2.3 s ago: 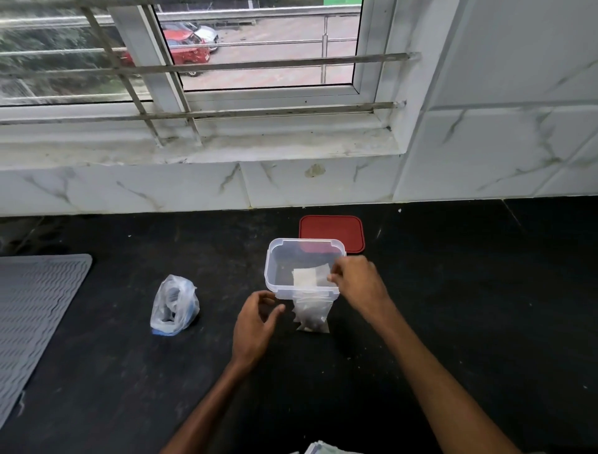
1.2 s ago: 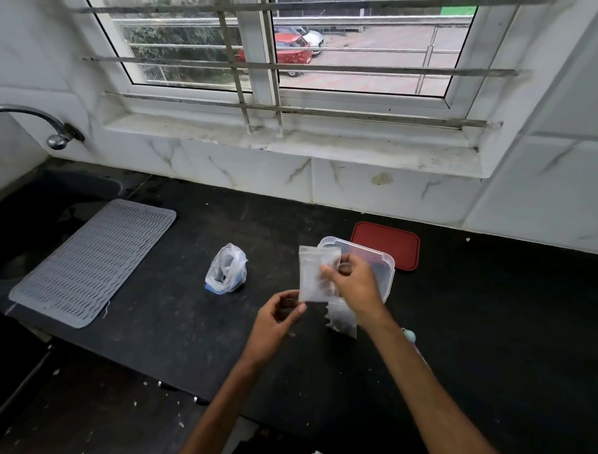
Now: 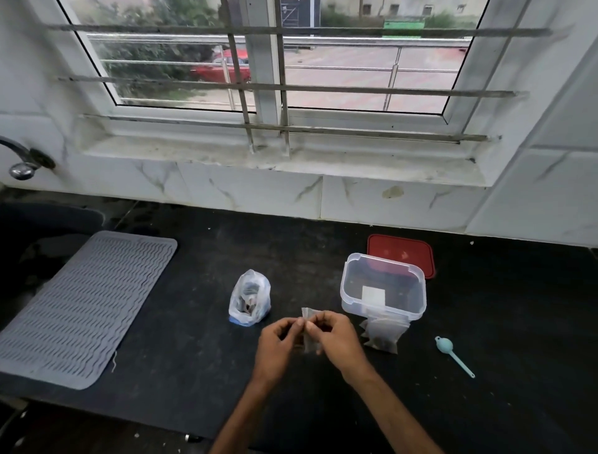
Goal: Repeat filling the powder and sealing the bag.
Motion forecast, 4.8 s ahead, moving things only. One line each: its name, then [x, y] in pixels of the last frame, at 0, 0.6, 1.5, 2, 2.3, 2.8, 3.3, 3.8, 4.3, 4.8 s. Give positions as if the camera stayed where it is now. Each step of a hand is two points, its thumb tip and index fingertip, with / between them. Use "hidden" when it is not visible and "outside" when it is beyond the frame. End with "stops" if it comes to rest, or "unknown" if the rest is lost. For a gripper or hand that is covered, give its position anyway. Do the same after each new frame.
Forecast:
small clear zip bag: [310, 330] [304, 335] [307, 333] [309, 330] [302, 329] [305, 325] [302, 327] [297, 326] [334, 326] [377, 341]
left hand: [303, 324]/[310, 325] [301, 333]/[306, 334] [298, 325]/[297, 326] [314, 344]/[299, 308] [319, 342]/[305, 307] [311, 345]/[306, 307] [314, 342]/[303, 302] [301, 339]/[298, 307] [348, 336]/[343, 312] [386, 363]/[377, 325]
right hand: [306, 325]/[303, 325] [304, 328]/[304, 326] [310, 326]/[312, 327] [316, 340]/[312, 323] [302, 339]/[300, 325] [297, 331]/[309, 317] [304, 332]/[306, 313] [292, 325]/[299, 325] [338, 349]/[335, 333] [392, 347]/[384, 343]

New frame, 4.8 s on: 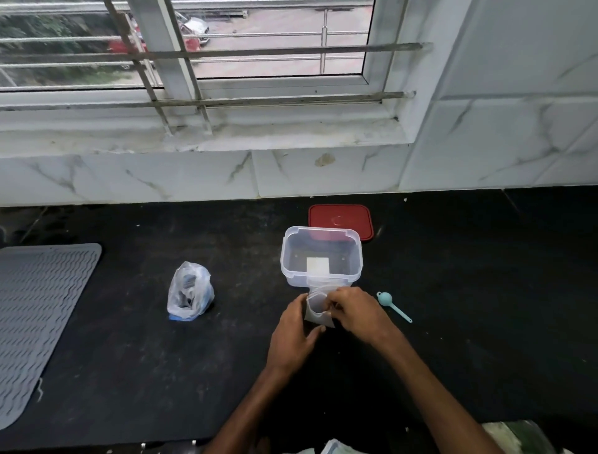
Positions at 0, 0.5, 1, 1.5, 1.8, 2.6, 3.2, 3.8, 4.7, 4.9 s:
white and blue plastic bag of powder: [190, 291] [190, 291] [190, 291] [190, 291] [190, 291] [179, 306] [187, 320] [182, 343] [182, 343] [186, 347]
light blue measuring scoop: [392, 305] [392, 305] [384, 299] [328, 246] [230, 282] [191, 303] [197, 313] [200, 338] [196, 348] [202, 348]
left hand: [326, 329]/[315, 294] [307, 329]/[293, 290] [370, 293]/[369, 268] [297, 274]/[295, 259] [157, 292]/[143, 291] [156, 316]/[161, 318] [175, 323]/[176, 321] [164, 335]/[161, 329] [175, 357]/[168, 363] [180, 362]/[172, 366]
right hand: [330, 312]/[323, 309] [350, 311]/[332, 298] [383, 308]/[391, 293] [330, 251]/[327, 241] [234, 283]/[236, 296] [193, 312]/[194, 310] [204, 322]/[202, 319] [199, 347]/[200, 353] [197, 355]/[201, 360] [204, 351]/[211, 351]

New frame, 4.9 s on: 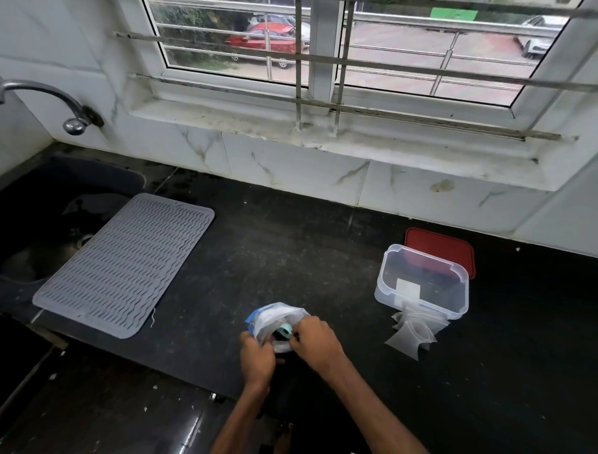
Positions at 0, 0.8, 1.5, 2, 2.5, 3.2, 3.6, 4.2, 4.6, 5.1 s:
white and blue plastic bag of powder: [277, 326] [277, 330] [292, 327] [301, 321] [288, 327] stops
light blue measuring scoop: [286, 331] [287, 332] [315, 313] [349, 310] [443, 321] [433, 327] [440, 317] [308, 327] [306, 323] [301, 329]
left hand: [268, 338]/[260, 339] [267, 329]/[272, 325] [273, 322]/[268, 317] [296, 308]/[274, 292] [432, 353]/[406, 314] [431, 341]/[428, 319] [432, 345]/[421, 316] [269, 320]/[245, 316] [270, 337]/[266, 337] [273, 328]/[284, 318]
right hand: [294, 336]/[297, 338] [297, 339]/[295, 350] [322, 320]/[320, 323] [353, 315]/[349, 318] [451, 331]/[448, 335] [439, 327]/[436, 318] [445, 323]/[447, 319] [312, 326]/[312, 327] [313, 313]/[312, 314] [311, 329]/[311, 331]

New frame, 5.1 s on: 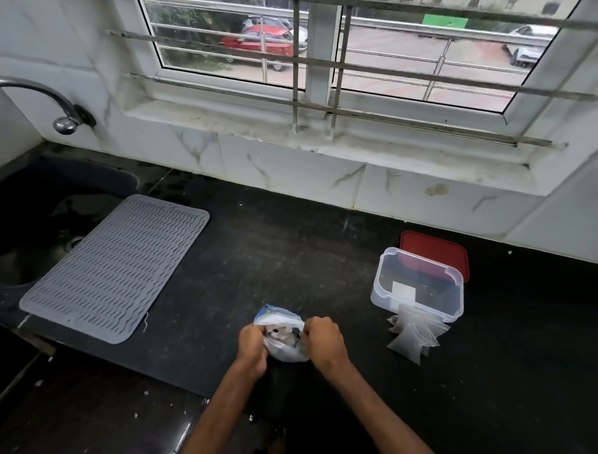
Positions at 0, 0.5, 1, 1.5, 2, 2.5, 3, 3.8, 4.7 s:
light blue measuring scoop: [297, 332] [294, 335] [293, 338] [293, 341] [294, 345] [292, 346] [293, 344] [294, 341] [298, 334]
left hand: [270, 332]/[280, 322] [270, 324]/[275, 330] [274, 320]/[273, 322] [273, 323]/[277, 326] [283, 333]/[270, 319] [289, 326]/[271, 317] [304, 334]/[275, 316] [284, 332]/[265, 320] [279, 323]/[277, 307]
right hand: [308, 332]/[308, 334] [301, 332]/[302, 339] [299, 337]/[300, 345] [299, 342]/[301, 354] [298, 343]/[298, 353] [298, 343]/[298, 351] [299, 342]/[296, 352] [300, 341]/[298, 350] [304, 334]/[308, 338]

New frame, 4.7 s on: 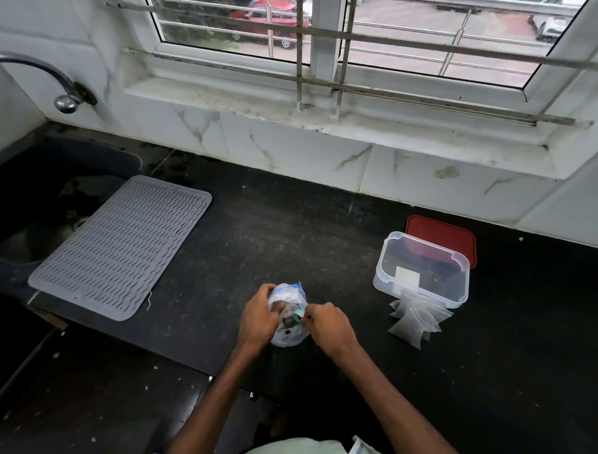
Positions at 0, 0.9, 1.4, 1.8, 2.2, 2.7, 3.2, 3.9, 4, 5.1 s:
white and blue plastic bag of powder: [288, 315] [305, 303] [308, 308] [304, 307] [297, 305] [295, 303] [296, 303] [295, 294] [298, 290] [294, 265]
light blue measuring scoop: [299, 315] [304, 316] [303, 316] [300, 317] [299, 311] [300, 310] [300, 311] [331, 291] [335, 293] [437, 320]
left hand: [280, 305]/[278, 289] [283, 316]/[282, 319] [285, 315]/[289, 315] [279, 310]/[283, 313] [269, 304]/[281, 312] [272, 311]/[287, 309] [276, 311]/[279, 304] [271, 300]/[269, 295] [276, 297]/[272, 292] [419, 326]/[426, 326]
right hand: [305, 316]/[308, 320] [311, 318]/[313, 328] [313, 322]/[308, 327] [305, 320]/[304, 322] [309, 316]/[302, 323] [308, 315]/[305, 326] [309, 315]/[305, 321] [338, 293]/[334, 299] [341, 295]/[338, 302] [439, 323]/[442, 330]

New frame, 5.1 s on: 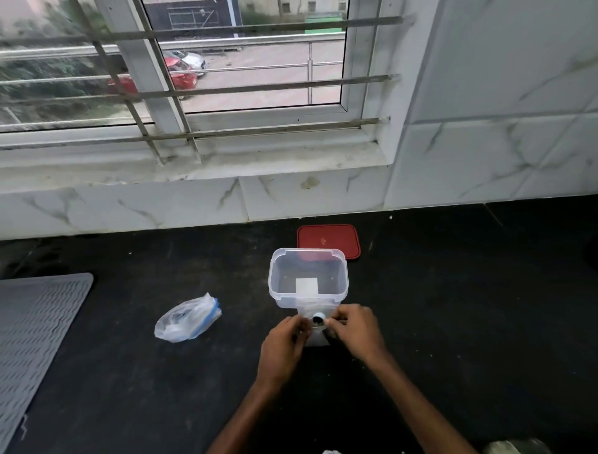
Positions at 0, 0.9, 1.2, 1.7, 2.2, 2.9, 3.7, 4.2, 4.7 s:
small clear zip bag: [317, 333] [314, 332] [316, 332] [309, 326] [292, 326] [279, 311] [293, 316] [293, 311] [288, 309]
light blue measuring scoop: [320, 320] [385, 301] [384, 305] stops
left hand: [310, 332]/[313, 330] [302, 328]/[301, 324] [306, 330]/[305, 322] [294, 317]/[297, 317] [278, 317]/[279, 318] [279, 318]/[280, 306] [284, 300]/[284, 301] [287, 299]/[284, 298] [282, 296]/[281, 294]
right hand: [326, 322]/[330, 327] [384, 306]/[385, 300] [386, 311]/[388, 306] [314, 322]/[315, 304] [294, 320]/[296, 315] [297, 301]/[299, 302] [290, 301]/[293, 297] [292, 296]/[296, 295] [285, 294]/[289, 295]

